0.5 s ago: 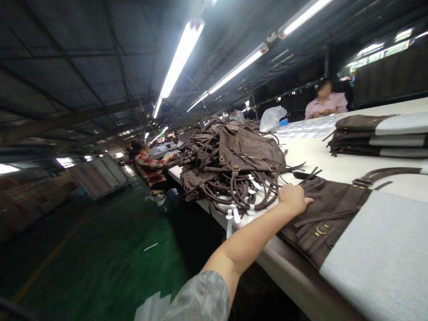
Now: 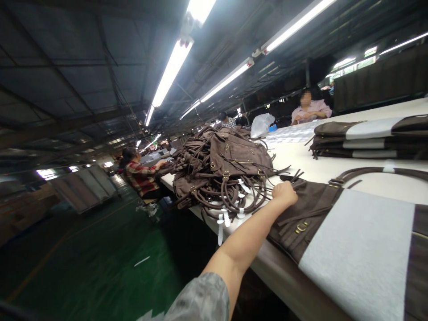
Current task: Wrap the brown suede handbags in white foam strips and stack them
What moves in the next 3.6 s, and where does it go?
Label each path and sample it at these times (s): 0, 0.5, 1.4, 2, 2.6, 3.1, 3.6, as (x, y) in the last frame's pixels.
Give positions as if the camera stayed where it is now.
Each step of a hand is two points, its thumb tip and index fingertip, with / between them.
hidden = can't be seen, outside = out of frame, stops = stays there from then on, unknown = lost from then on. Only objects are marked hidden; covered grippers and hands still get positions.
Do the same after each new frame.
brown suede handbag with white foam band: (364, 243) (350, 252) (345, 247) (349, 247) (335, 233) (341, 236) (349, 238)

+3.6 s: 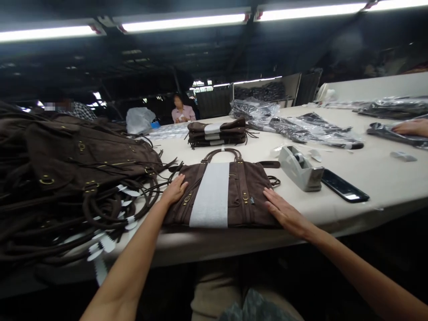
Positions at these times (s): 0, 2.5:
brown suede handbag with white foam band: (213, 193) (215, 118)
brown suede handbag: (94, 159) (108, 148)
left hand: (186, 183)/(185, 177) (152, 157)/(152, 159)
right hand: (266, 205)/(262, 193) (236, 134)/(238, 131)

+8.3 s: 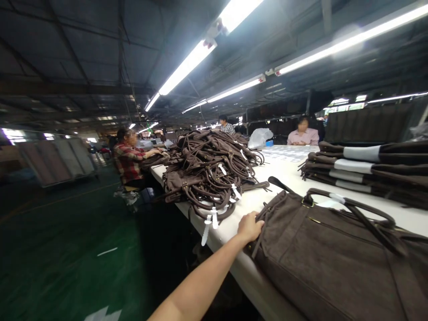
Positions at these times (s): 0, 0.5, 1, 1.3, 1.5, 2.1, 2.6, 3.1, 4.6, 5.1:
brown suede handbag: (341, 263) (331, 259) (339, 264) (340, 273) (345, 283) (345, 276) (332, 280) (318, 284) (363, 295) (346, 276)

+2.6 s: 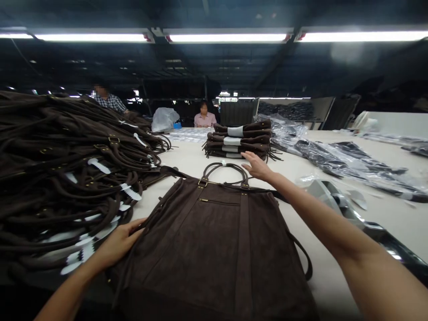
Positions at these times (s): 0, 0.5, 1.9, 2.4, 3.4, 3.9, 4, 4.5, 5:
brown suede handbag: (226, 235) (218, 247) (239, 239) (230, 232) (228, 211) (228, 218) (228, 217) (225, 215) (223, 210)
right hand: (243, 165)/(241, 155) (280, 229)/(273, 212) (327, 267)/(330, 254) unknown

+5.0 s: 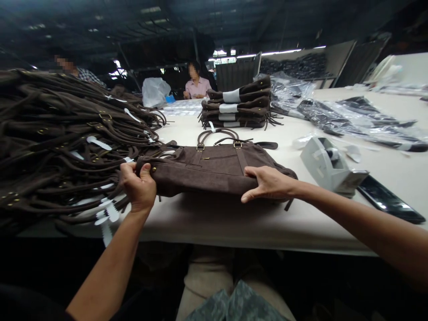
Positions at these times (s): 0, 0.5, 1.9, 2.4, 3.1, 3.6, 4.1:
brown suede handbag: (217, 169) (222, 180) (222, 173) (224, 170) (222, 170) (220, 166) (220, 167)
left hand: (146, 166)/(139, 169) (163, 178)/(156, 177) (179, 195)/(196, 188) (182, 181)/(198, 176) (177, 192)/(192, 175) (207, 188)/(212, 177) (210, 191)/(216, 170)
right hand: (241, 200)/(252, 183) (238, 180)/(243, 174) (276, 202)/(260, 190) (276, 207)/(260, 183) (279, 180)/(265, 176) (271, 181)/(257, 164) (256, 184)/(248, 175)

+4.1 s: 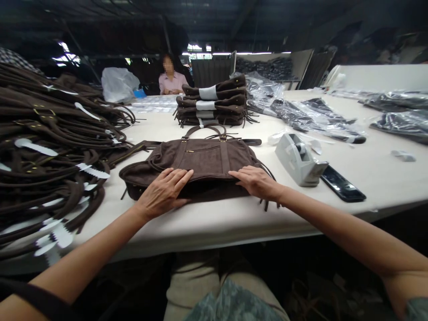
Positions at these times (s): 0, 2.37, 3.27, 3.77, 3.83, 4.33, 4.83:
brown suede handbag: (199, 168) (200, 179) (189, 181) (186, 181) (185, 180) (199, 179) (213, 172)
right hand: (237, 182)/(229, 174) (253, 203)/(241, 194) (253, 157)/(264, 165) (248, 149)/(247, 155) unknown

